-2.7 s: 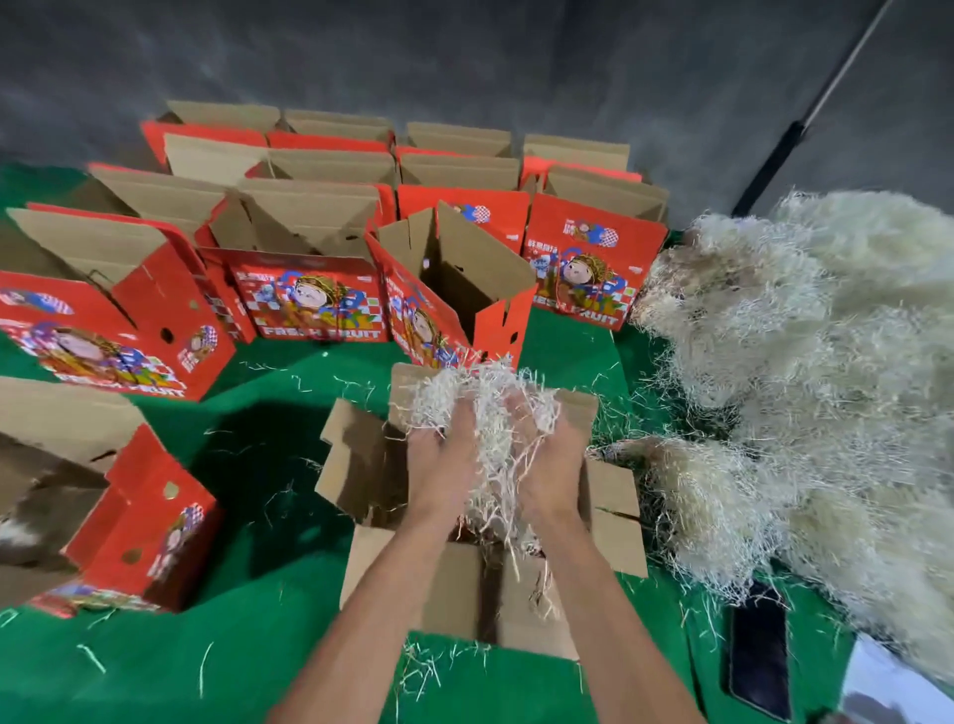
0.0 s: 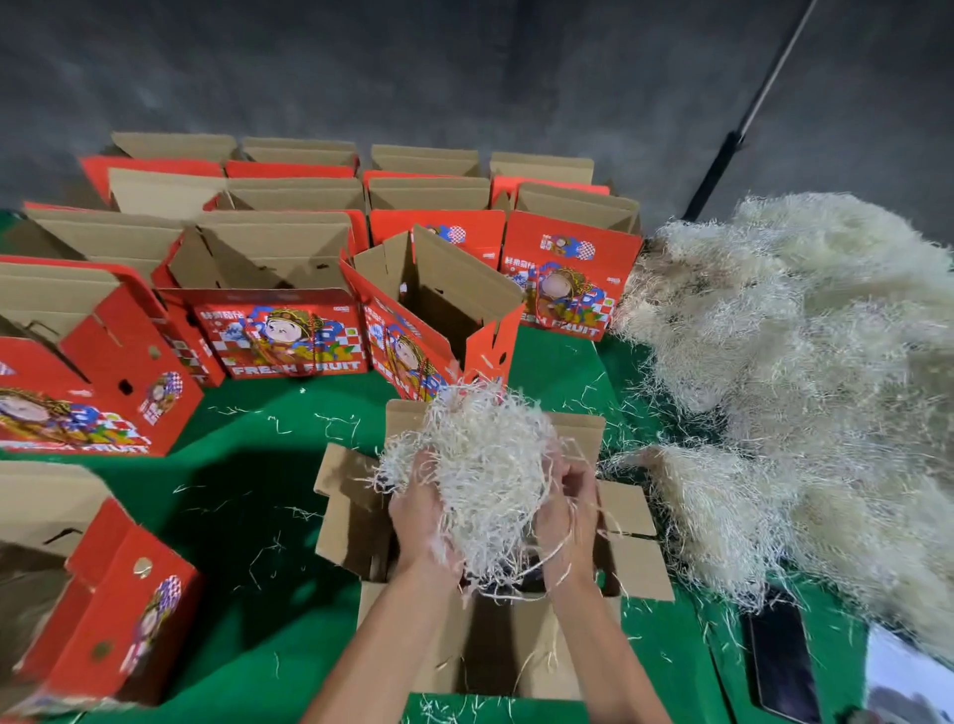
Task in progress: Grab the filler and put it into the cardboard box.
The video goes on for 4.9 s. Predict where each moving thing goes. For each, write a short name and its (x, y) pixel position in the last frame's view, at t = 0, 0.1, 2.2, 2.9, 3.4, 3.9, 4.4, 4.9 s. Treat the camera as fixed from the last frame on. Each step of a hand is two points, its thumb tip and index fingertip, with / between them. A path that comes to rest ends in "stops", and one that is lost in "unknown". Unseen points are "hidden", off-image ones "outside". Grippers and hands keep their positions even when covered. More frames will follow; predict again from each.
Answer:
bunch of white shredded paper filler: (484, 475) hidden hidden hidden (499, 495) (530, 494) (469, 486) (488, 500)

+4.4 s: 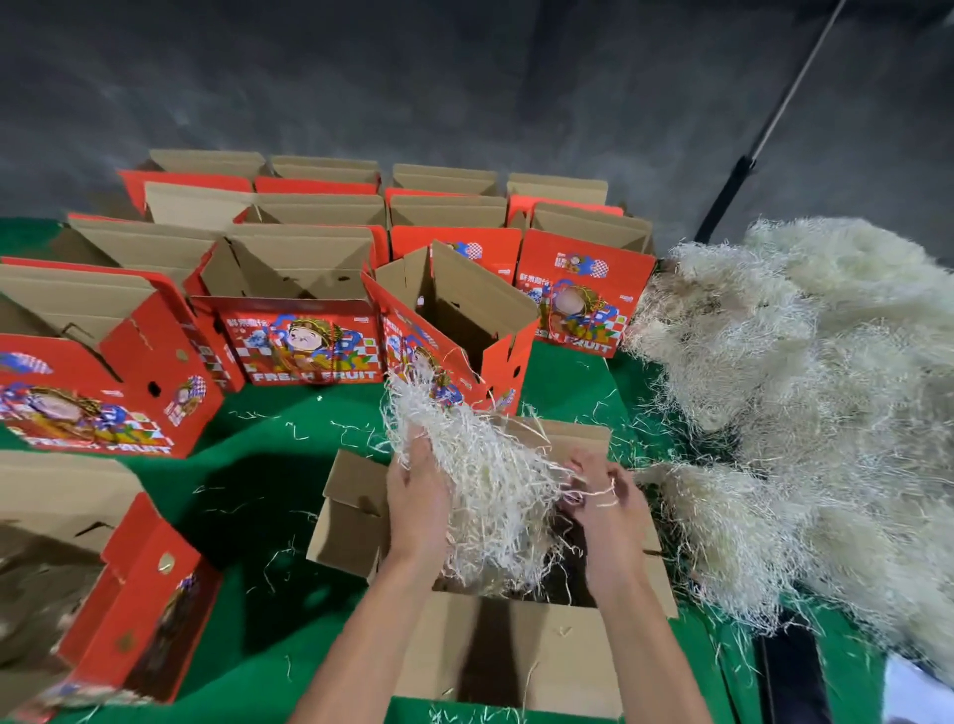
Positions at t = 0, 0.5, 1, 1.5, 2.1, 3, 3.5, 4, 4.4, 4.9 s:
bunch of white shredded paper filler: (484, 493) (503, 508) (494, 523) (485, 509) (509, 509) (498, 516) (508, 522) (490, 474) (509, 510) (506, 517)
left hand: (419, 432)/(399, 448) (391, 432)/(384, 473) (478, 468)/(425, 465) (447, 456)/(437, 450) (491, 491)/(452, 468) (453, 481)/(408, 481) (454, 489)/(427, 496) (483, 496)/(484, 488) (433, 476)/(422, 464) (441, 481)/(414, 454)
right hand: (576, 446)/(569, 450) (628, 440)/(612, 478) (552, 457)/(536, 461) (570, 466)/(551, 464) (539, 470)/(532, 470) (572, 481)/(571, 466) (602, 479)/(593, 514) (495, 493)/(509, 475) (596, 472)/(582, 485) (583, 478)/(578, 480)

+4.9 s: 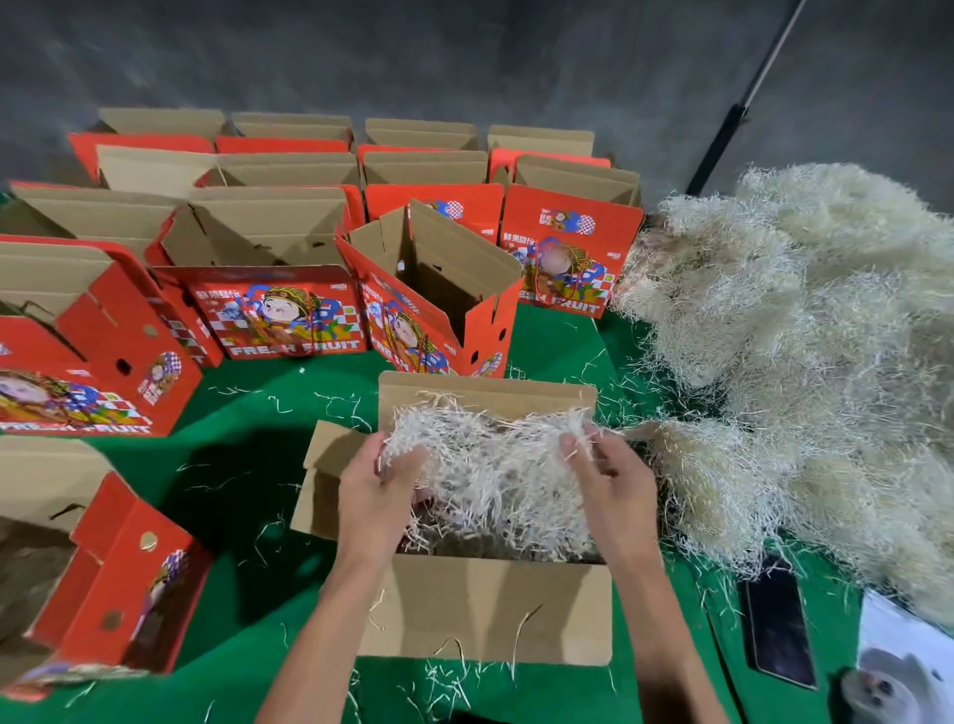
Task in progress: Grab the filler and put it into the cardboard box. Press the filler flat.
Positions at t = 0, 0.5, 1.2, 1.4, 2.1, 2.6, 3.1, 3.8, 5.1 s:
bunch of white shredded paper filler: (492, 481) (470, 508) (469, 537) (466, 544) (475, 538) (467, 537) (474, 522) (479, 520) (471, 532)
left hand: (425, 448)/(397, 421) (448, 492)/(452, 483) (435, 521)/(449, 505) (433, 526)/(439, 521) (445, 519)/(448, 522) (430, 537)/(433, 528) (416, 524)/(425, 514) (425, 556)/(428, 556) (406, 534)/(416, 515)
right hand: (569, 438)/(565, 441) (499, 502)/(481, 505) (486, 535)/(474, 511) (477, 531)/(463, 514) (494, 516)/(488, 518) (493, 536)/(488, 521) (513, 534)/(500, 513) (528, 529)/(514, 498) (511, 511)/(514, 511)

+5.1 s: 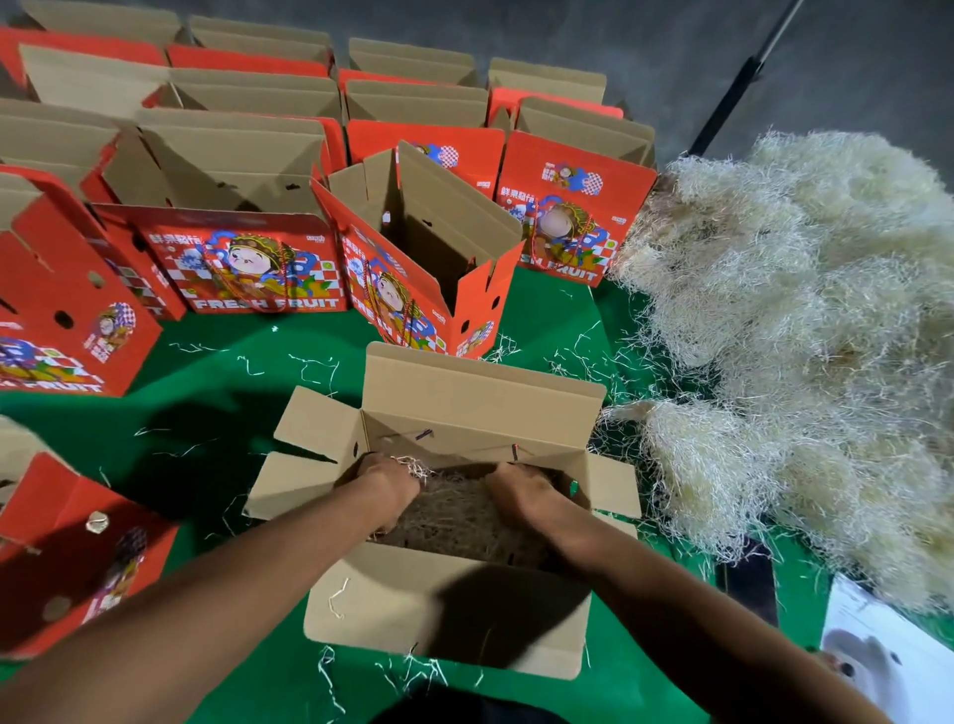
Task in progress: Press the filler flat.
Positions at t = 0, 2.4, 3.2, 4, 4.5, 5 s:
left hand: (386, 513)/(397, 493) (380, 514)/(389, 502) (431, 514)/(429, 505) (397, 494)/(397, 486) (392, 521)/(380, 521) (395, 520)/(383, 509)
right hand: (497, 491)/(500, 491) (516, 503)/(516, 508) (451, 516)/(460, 520) (472, 522)/(479, 493) (522, 515)/(521, 508) (519, 527)/(525, 522)

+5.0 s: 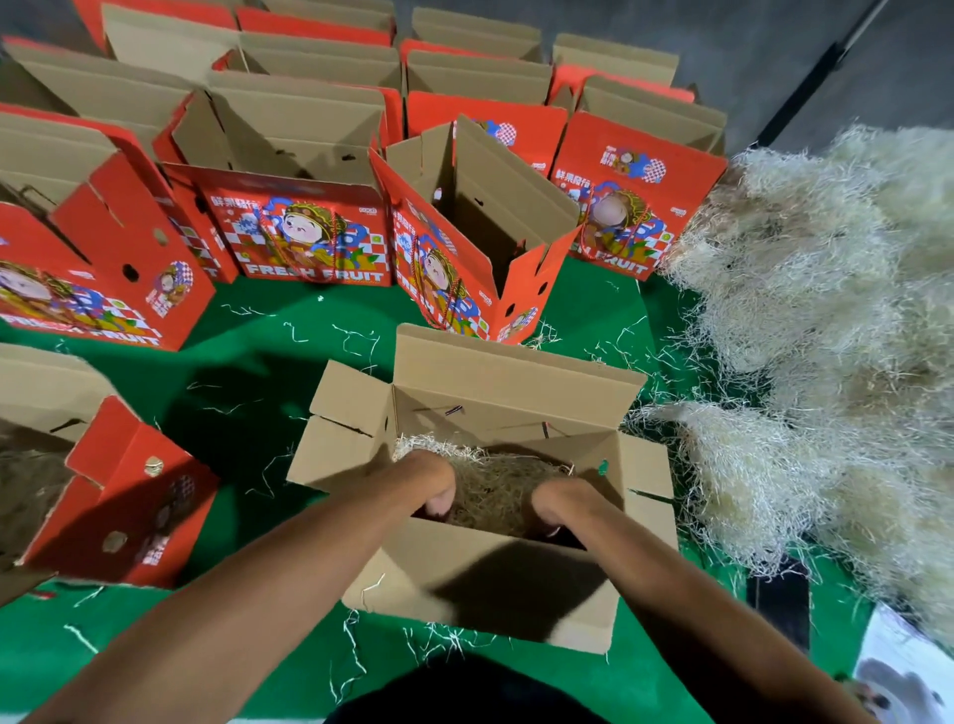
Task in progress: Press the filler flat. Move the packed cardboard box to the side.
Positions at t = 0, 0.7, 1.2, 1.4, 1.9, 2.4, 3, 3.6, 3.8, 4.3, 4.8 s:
bunch of white shredded paper filler: (492, 490) (494, 493) (496, 471) (490, 468) (53, 493) stops
red printed cardboard fruit box: (489, 485) (489, 485) (489, 485) (489, 485) (491, 474) (473, 485) (359, 542) (269, 522) (241, 520) (175, 505) (127, 484)
left hand: (427, 496)/(415, 484) (472, 464)/(473, 457) (439, 499)/(434, 486) (449, 492)/(447, 494) (630, 600)/(576, 520) (526, 642)/(558, 533) (430, 641)/(420, 648) (298, 640)/(300, 612) (282, 663)/(294, 624) (255, 591)/(212, 613) (176, 556)/(159, 559)
right hand: (550, 516)/(555, 512) (510, 490)/(509, 466) (559, 502)/(557, 497) (539, 503)/(539, 498) (612, 455)/(651, 438) (591, 469)/(622, 479) (483, 539)/(517, 531) (407, 520)/(438, 491) (376, 521)/(414, 488) (307, 504)/(345, 484) (263, 488)/(284, 482)

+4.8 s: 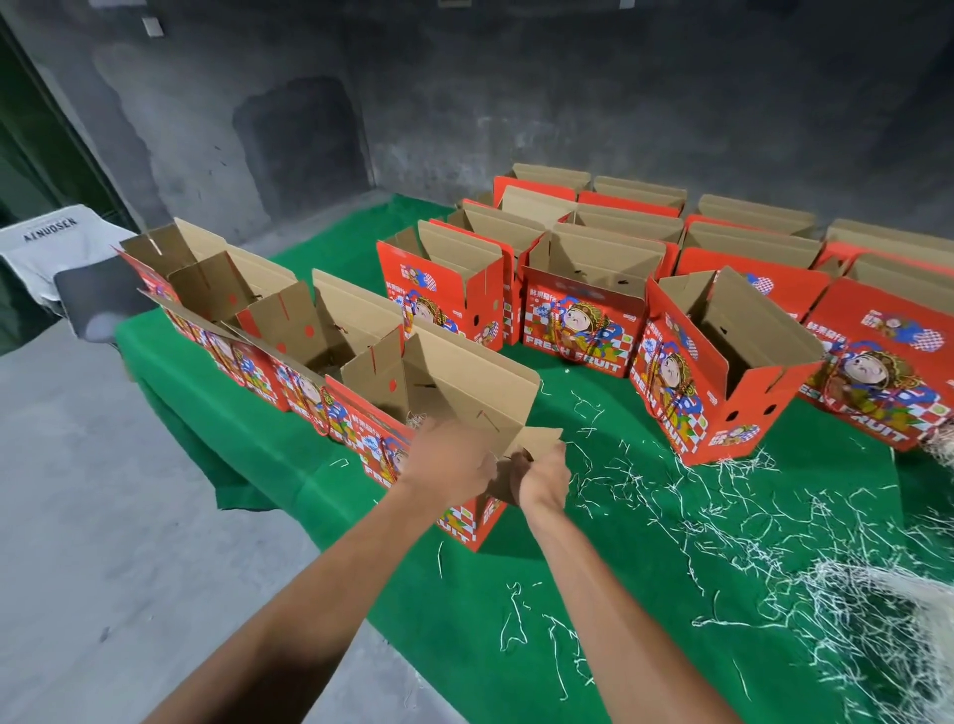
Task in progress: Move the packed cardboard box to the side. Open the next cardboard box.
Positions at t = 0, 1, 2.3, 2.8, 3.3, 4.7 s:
red printed cardboard fruit box: (440, 430) (409, 424) stops
red printed cardboard fruit box: (721, 366) (721, 366) (712, 360) (706, 371) (730, 396) (689, 476)
left hand: (493, 452)/(480, 454) (472, 450)/(472, 437) (704, 436)/(719, 409) (700, 353)/(728, 338) (816, 396)/(804, 398) (803, 533)/(746, 534)
right hand: (527, 451)/(538, 455) (492, 444)/(503, 442) (735, 406)/(761, 386) (731, 384)/(735, 370) (826, 419)/(827, 424) (902, 486)/(916, 501)

